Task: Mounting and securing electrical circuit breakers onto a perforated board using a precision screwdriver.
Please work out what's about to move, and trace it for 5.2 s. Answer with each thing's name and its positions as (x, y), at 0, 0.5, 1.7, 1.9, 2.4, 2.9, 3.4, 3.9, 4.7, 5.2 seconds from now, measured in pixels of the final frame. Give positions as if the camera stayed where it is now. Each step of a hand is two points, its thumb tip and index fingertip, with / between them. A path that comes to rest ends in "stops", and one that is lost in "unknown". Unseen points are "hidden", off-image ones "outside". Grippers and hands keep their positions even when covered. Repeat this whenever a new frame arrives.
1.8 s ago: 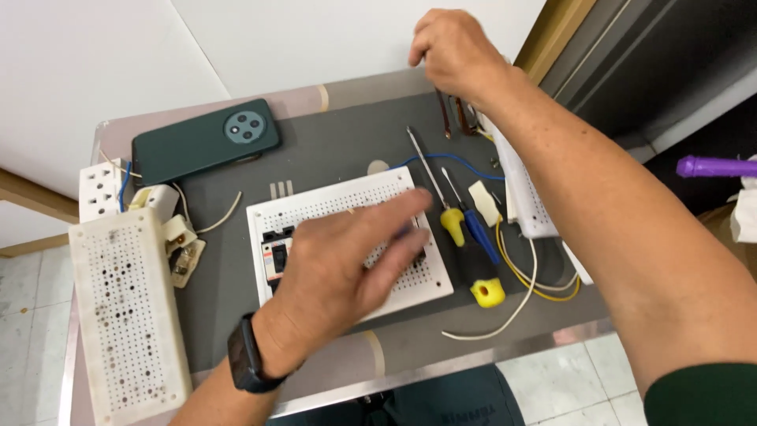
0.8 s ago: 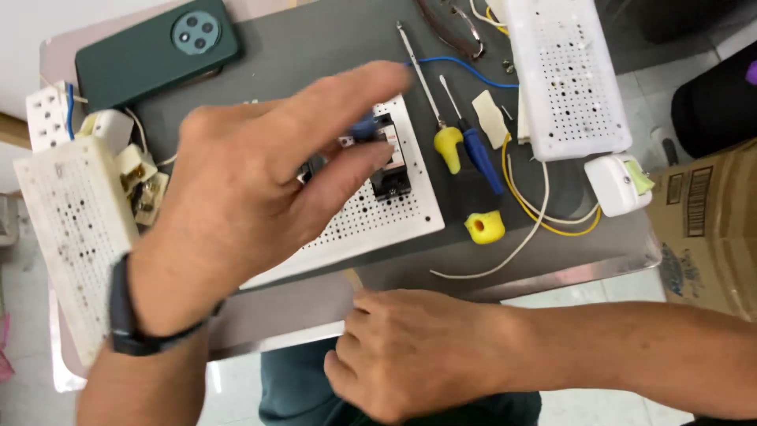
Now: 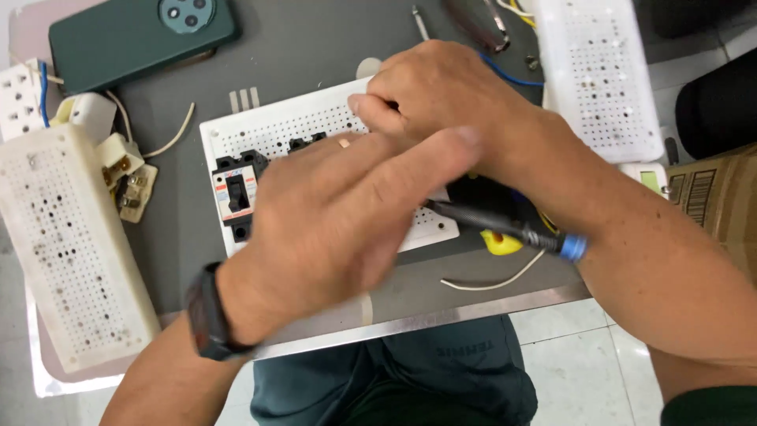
black precision screwdriver with blue cap: (497, 224) (573, 303) (379, 147) (374, 144) (375, 143) (376, 145) (374, 147) (379, 156) (377, 160) (397, 171)
left hand: (404, 166)/(466, 146) (561, 282)/(548, 272) (390, 165)/(362, 72) (410, 129)/(384, 82) (396, 158)/(376, 63) (400, 147)/(382, 85) (389, 161)/(371, 94) (389, 162)/(372, 100) (403, 171)/(380, 95) (397, 167)/(399, 117)
right hand: (377, 97)/(422, 108) (365, 93)/(420, 96) (375, 90)/(425, 108) (379, 92)/(425, 112) (366, 95)/(402, 137) (392, 120)/(424, 101) (381, 101)/(427, 107) (384, 109)/(401, 103) (372, 110)/(408, 114) (391, 128)/(414, 110)

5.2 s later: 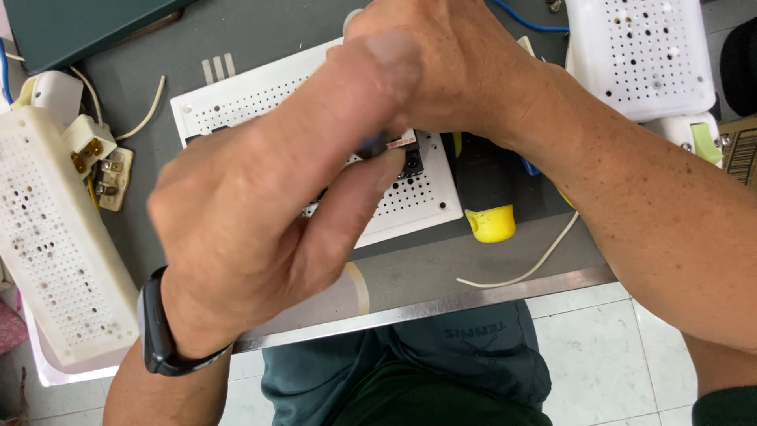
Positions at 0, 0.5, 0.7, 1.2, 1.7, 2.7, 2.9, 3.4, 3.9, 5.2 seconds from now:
black precision screwdriver with blue cap: (371, 147) (359, 131) (348, 141) (350, 137) (343, 128) (338, 121) (350, 127) (347, 121) (339, 118) (344, 145)
left hand: (373, 142)/(368, 78) (402, 135)/(358, 49) (406, 143)/(347, 47) (403, 136)/(353, 43) (389, 124)/(341, 39) (372, 122)/(337, 30) (398, 126)/(342, 33) (369, 119)/(333, 20) (401, 129)/(341, 36) (367, 105)/outside
right hand: (382, 95)/(406, 71) (358, 80)/(394, 102) (371, 91)/(407, 81) (378, 77)/(412, 55) (364, 80)/(391, 92) (359, 66)/(399, 89) (355, 68)/(389, 101) (362, 72)/(415, 73) (346, 57)/(402, 83) (345, 66)/(389, 79)

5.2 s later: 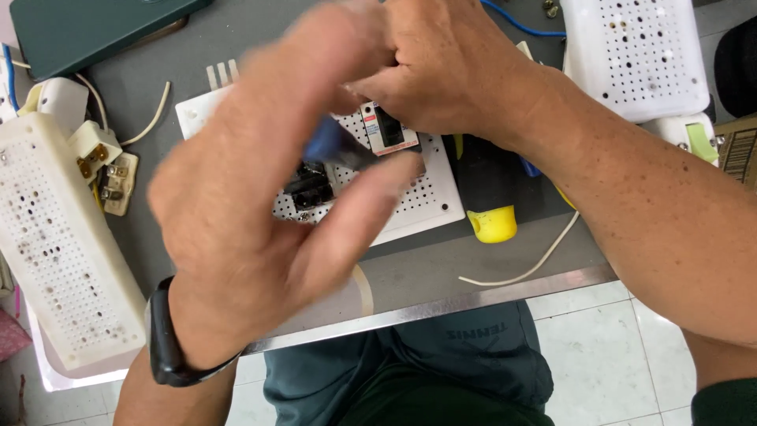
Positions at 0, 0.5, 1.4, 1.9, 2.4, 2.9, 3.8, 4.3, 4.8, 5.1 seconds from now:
black precision screwdriver with blue cap: (342, 148) (341, 154) (376, 131) (390, 159) (404, 163) (399, 165) (397, 166) (373, 157) (369, 163) (366, 167)
left hand: (364, 109)/(268, 2) (365, 118)/(312, 32) (413, 110)/(411, 73) (363, 119)/(406, 77) (422, 175)/(448, 96) (376, 165)/(445, 108) (385, 179)/(443, 113) (361, 166)/(423, 86) (366, 187)/(418, 73) (368, 180)/(418, 80)
right hand: (342, 71)/(385, 84) (351, 62)/(416, 73) (355, 67)/(418, 84) (366, 65)/(421, 76) (345, 66)/(419, 74) (357, 61)/(419, 74) (368, 69)/(420, 76) (358, 61)/(421, 73) (355, 63)/(421, 70) (362, 64)/(421, 74)

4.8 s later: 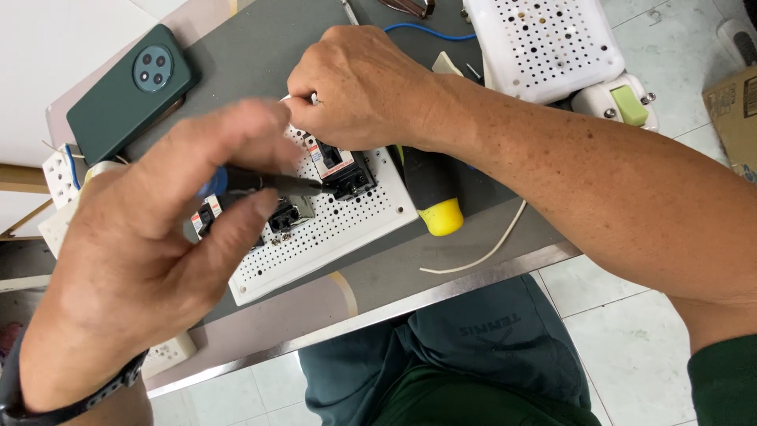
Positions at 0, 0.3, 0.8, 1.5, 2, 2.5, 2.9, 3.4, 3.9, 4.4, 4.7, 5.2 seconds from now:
black precision screwdriver with blue cap: (260, 182) (260, 185) (254, 189) (260, 182) (265, 185) (259, 177) (257, 175) (234, 181) (248, 189) (235, 183) (236, 183) (246, 186)
left hand: (272, 200)/(272, 113) (273, 195)/(278, 117) (307, 179)/(282, 123) (269, 192)/(249, 161) (284, 188)/(276, 141) (287, 196)/(265, 107) (266, 196)/(233, 78) (276, 172)/(230, 94) (265, 205)/(245, 104) (286, 190)/(235, 95) (288, 186)/(239, 95) (271, 205)/(229, 78)
right hand: (296, 101)/(347, 94) (302, 100)/(347, 98) (316, 103)/(348, 103) (299, 98)/(349, 97) (295, 100)/(348, 97) (301, 102)/(347, 96) (274, 111)/(343, 101) (302, 100)/(345, 95) (306, 107)/(347, 104) (307, 102)/(343, 94) (302, 102)/(344, 93) (275, 109)/(344, 101)

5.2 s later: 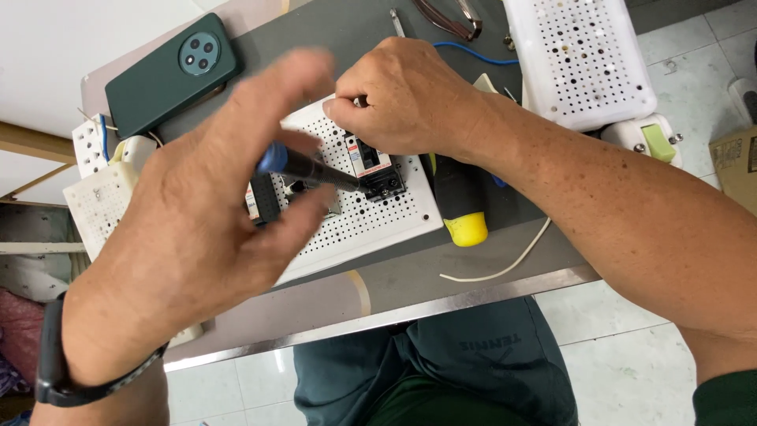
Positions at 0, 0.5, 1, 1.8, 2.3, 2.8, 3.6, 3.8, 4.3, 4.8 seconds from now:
black precision screwdriver with blue cap: (307, 169) (304, 165) (203, 164) (276, 177) (280, 176) (277, 178) (286, 184) (288, 185) (293, 180) (349, 190)
small metal screw: hidden hidden (340, 190) (358, 200) (363, 199) (361, 200) (361, 198) (362, 199) stops
left hand: (322, 192)/(316, 66) (338, 167)/(320, 94) (285, 161)/(244, 78) (291, 169)/(273, 118) (294, 167)/(279, 118) (291, 170)/(272, 125) (305, 181)/(292, 129) (305, 183)/(301, 136) (324, 185)/(306, 137) (328, 156)/(347, 126)
right hand: (320, 104)/(388, 105) (348, 100)/(392, 105) (343, 99)/(391, 109) (340, 101)/(391, 111) (338, 101)/(390, 110) (338, 100)/(390, 110) (343, 99)/(391, 110) (344, 100)/(392, 109) (342, 100)/(392, 110) (343, 111)/(386, 119)

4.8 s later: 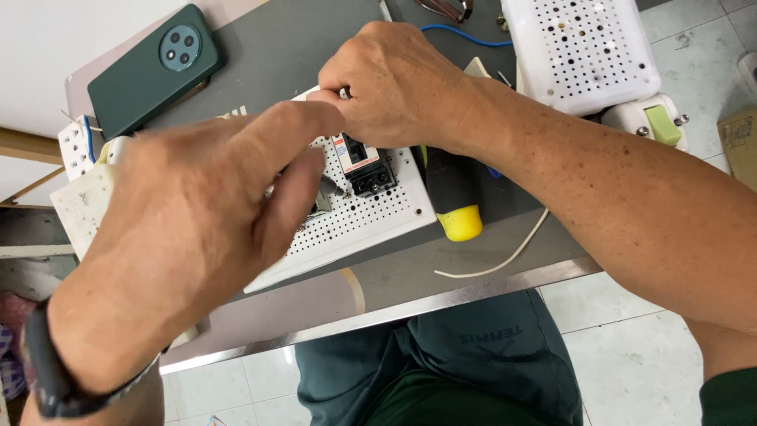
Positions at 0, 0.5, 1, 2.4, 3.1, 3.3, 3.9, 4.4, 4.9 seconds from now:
black precision screwdriver with blue cap: (329, 186) (293, 171) (313, 181) (269, 163) (345, 150) (326, 137) (330, 154) (338, 131) (336, 133)
left hand: (304, 151)/(323, 118) (319, 159)/(304, 120) (281, 160)/(301, 119) (291, 169)/(314, 111) (351, 116)/(359, 65) (353, 104)/(330, 60) (335, 167)/(358, 73) (347, 136)/(362, 42) (354, 160)/(367, 49)
right hand: (327, 101)/(372, 109) (328, 94)/(375, 93) (325, 92)/(376, 96) (340, 89)/(380, 89) (341, 111)/(375, 83) (314, 100)/(375, 95) (346, 110)/(376, 88) (331, 105)/(360, 93) (330, 90)/(357, 95)

